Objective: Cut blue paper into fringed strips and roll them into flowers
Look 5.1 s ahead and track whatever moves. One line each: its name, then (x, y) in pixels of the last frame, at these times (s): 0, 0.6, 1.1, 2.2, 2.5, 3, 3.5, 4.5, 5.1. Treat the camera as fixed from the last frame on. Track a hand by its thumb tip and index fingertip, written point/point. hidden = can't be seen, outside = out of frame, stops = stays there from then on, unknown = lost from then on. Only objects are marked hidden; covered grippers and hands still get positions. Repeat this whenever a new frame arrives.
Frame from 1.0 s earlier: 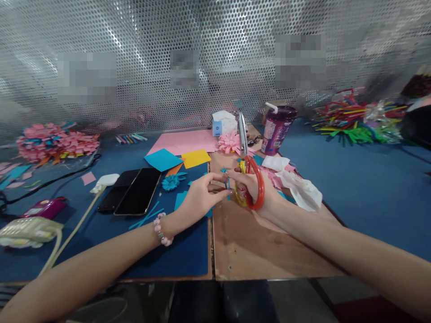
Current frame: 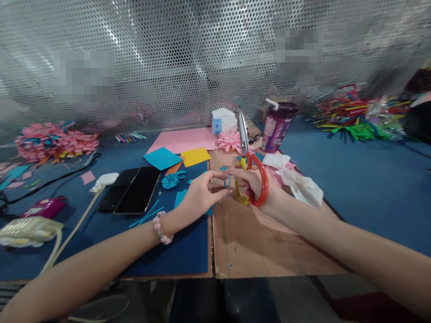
large scissors with red and yellow handles: (248, 158) (246, 158) (246, 158) (233, 164) (236, 161) (237, 161) (237, 161) (235, 162) (234, 162)
left hand: (229, 192)/(226, 178) (229, 192)/(226, 179) (229, 191)/(226, 178) (227, 192)/(212, 159) (225, 190)/(221, 174) (227, 189)/(228, 195) stops
right hand: (225, 170)/(239, 175) (226, 168)/(240, 178) (226, 168)/(237, 175) (220, 188)/(231, 178) (222, 183)/(233, 176) (223, 180)/(234, 175) stops

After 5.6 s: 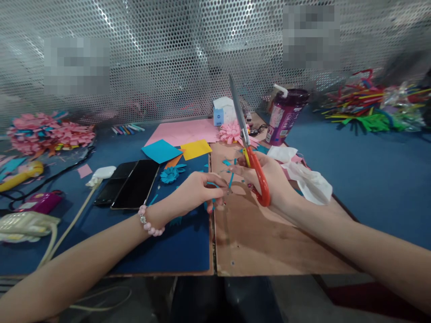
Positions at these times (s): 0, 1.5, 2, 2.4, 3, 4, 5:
large scissors with red and yellow handles: (249, 147) (255, 135) (255, 154) (243, 170) stops
thin blue paper strip: (230, 181) (222, 184) (176, 179) (166, 172) (161, 178) (161, 178) (171, 173)
left hand: (231, 193)/(229, 195) (227, 177)/(227, 184) (183, 166)/(182, 173) (171, 160)/(169, 164) (169, 161)/(169, 163) (170, 161)/(168, 165) (178, 164)/(176, 169)
right hand: (229, 169)/(239, 163) (235, 156)/(247, 155) (255, 162)/(258, 155) (257, 171)/(256, 164) (256, 171)/(255, 164) (258, 171)/(255, 165) (248, 172)/(256, 165)

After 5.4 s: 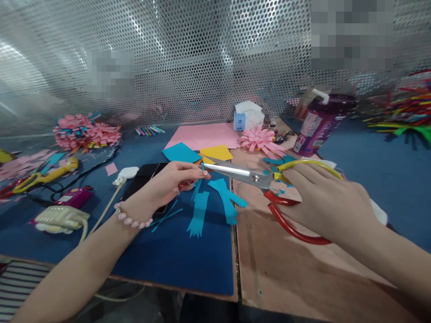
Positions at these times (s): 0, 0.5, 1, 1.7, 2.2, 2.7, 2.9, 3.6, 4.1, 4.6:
large scissors with red and yellow handles: (264, 181) (266, 179) (275, 164) (278, 176) (280, 178) (275, 178) stops
thin blue paper strip: (199, 182) (199, 182) (199, 182) (176, 212) (173, 224) stops
left hand: (207, 173)/(206, 179) (206, 174)/(206, 178) (207, 174)/(208, 180) (188, 202)/(188, 205) (177, 219)/(177, 212) (150, 234)/(159, 224) (151, 244)/(162, 229) (142, 239)/(152, 234) (145, 235)/(154, 225) (153, 231)/(161, 225)
right hand: (277, 188)/(288, 182) (276, 186)/(290, 181) (287, 176)/(303, 176) (284, 184)/(298, 185) (284, 187)/(297, 187) unknown

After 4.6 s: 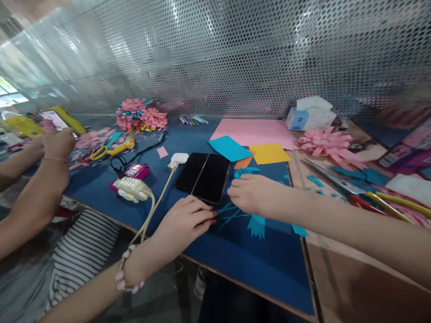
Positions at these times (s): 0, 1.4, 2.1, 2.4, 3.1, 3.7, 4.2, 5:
bunch of thin blue paper strips: (227, 211) (231, 211) (234, 213) (238, 215) (224, 228) (230, 266) (232, 267) (229, 262)
left hand: (213, 220)/(219, 216) (216, 222)/(222, 211) (226, 228)/(231, 202) (225, 229)/(232, 207) (219, 277)/(223, 222) (212, 286)/(227, 281) (227, 294)/(238, 286) (214, 286)/(229, 280)
right hand: (237, 202)/(241, 205) (244, 208)/(240, 206) (308, 172)/(304, 179) unknown

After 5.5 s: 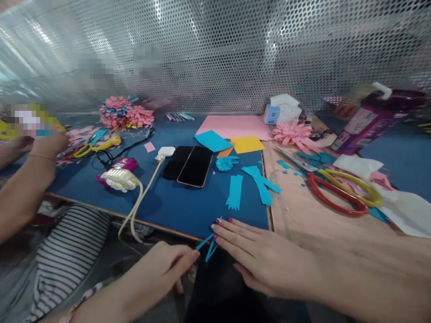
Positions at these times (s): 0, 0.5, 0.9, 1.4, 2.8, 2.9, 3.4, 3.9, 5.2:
thin blue paper strip: (211, 249) (220, 263) (256, 210) (273, 182) (277, 197) (277, 199) (281, 200) (279, 194) (279, 182)
bunch of thin blue paper strips: (206, 240) (220, 255) (254, 204) (274, 178) (278, 192) (276, 193) (281, 196) (280, 190) (281, 178)
left hand: (198, 247)/(196, 268) (229, 249)/(238, 269) (265, 212)/(262, 235) (281, 189)/(273, 201) (277, 197)/(268, 205) (278, 198)/(269, 206) (282, 199)/(275, 200) (284, 191)/(274, 195) (282, 177)/(274, 175)
right hand: (239, 263)/(214, 239) (259, 275)/(222, 249) (291, 195)/(276, 167) (288, 177)/(278, 167) (295, 191)/(289, 194) (294, 190)/(288, 198) (291, 208)/(287, 209) (301, 168)/(298, 173) (290, 174)/(288, 178)

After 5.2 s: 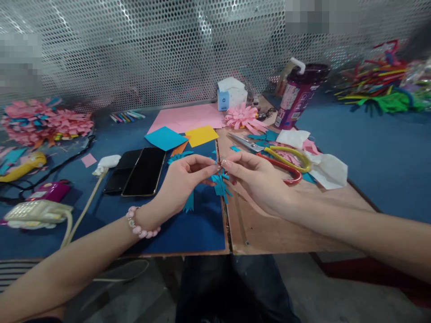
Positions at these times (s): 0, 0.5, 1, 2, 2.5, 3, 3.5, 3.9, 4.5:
thin blue paper strip: (221, 172) (221, 173) hidden hidden (166, 202) (165, 198) stops
bunch of thin blue paper strips: (220, 168) (221, 169) (178, 181) (166, 188) (167, 193) (168, 190) (165, 192) (165, 192) (168, 190)
left hand: (220, 167)/(216, 165) (222, 169)/(216, 166) (177, 177)/(176, 168) (165, 201)/(163, 189) (156, 222)/(164, 202) (155, 218)/(163, 199) (156, 217)/(164, 199) (149, 220)/(165, 200) (148, 219)/(166, 198)
right hand: (223, 163)/(226, 166) (224, 161)/(224, 166) (236, 188)/(220, 188) (235, 192)/(218, 193) (175, 216)/(167, 210) (170, 206)/(168, 204) (176, 209)/(167, 201) (178, 220)/(168, 206) (178, 227)/(169, 205)

